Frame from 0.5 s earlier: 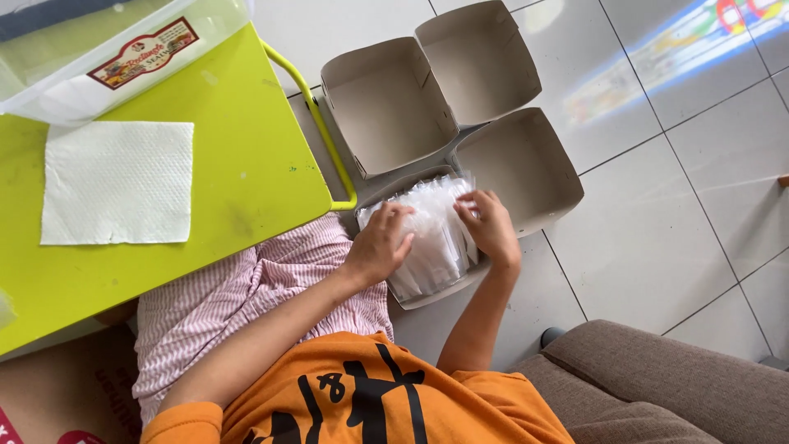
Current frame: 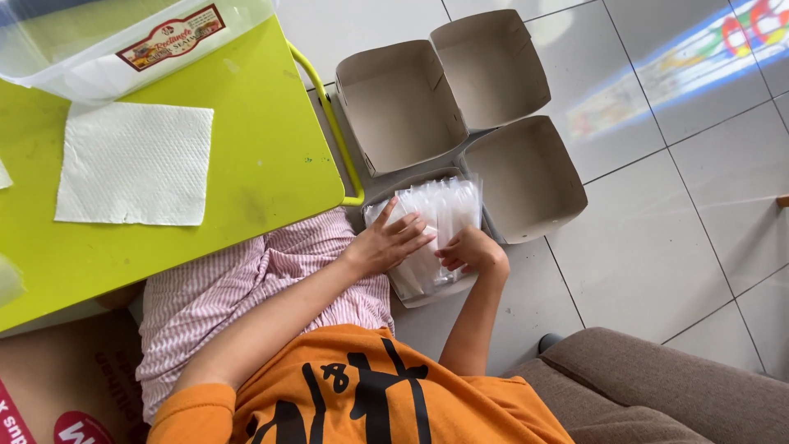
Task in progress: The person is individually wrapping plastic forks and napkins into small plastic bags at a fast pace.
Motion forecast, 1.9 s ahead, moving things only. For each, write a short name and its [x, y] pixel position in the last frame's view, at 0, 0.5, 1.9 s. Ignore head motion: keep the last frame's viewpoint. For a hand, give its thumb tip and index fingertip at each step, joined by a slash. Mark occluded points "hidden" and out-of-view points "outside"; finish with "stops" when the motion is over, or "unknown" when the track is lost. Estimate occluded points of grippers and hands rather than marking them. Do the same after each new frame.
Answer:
bundle of plastic-wrapped forks: [432, 237] [429, 248] [367, 267]
left hand: [403, 252]/[430, 236] [413, 279]/[448, 264] [155, 83]/[80, 16]
right hand: [440, 256]/[443, 257] [442, 226]/[449, 228] outside

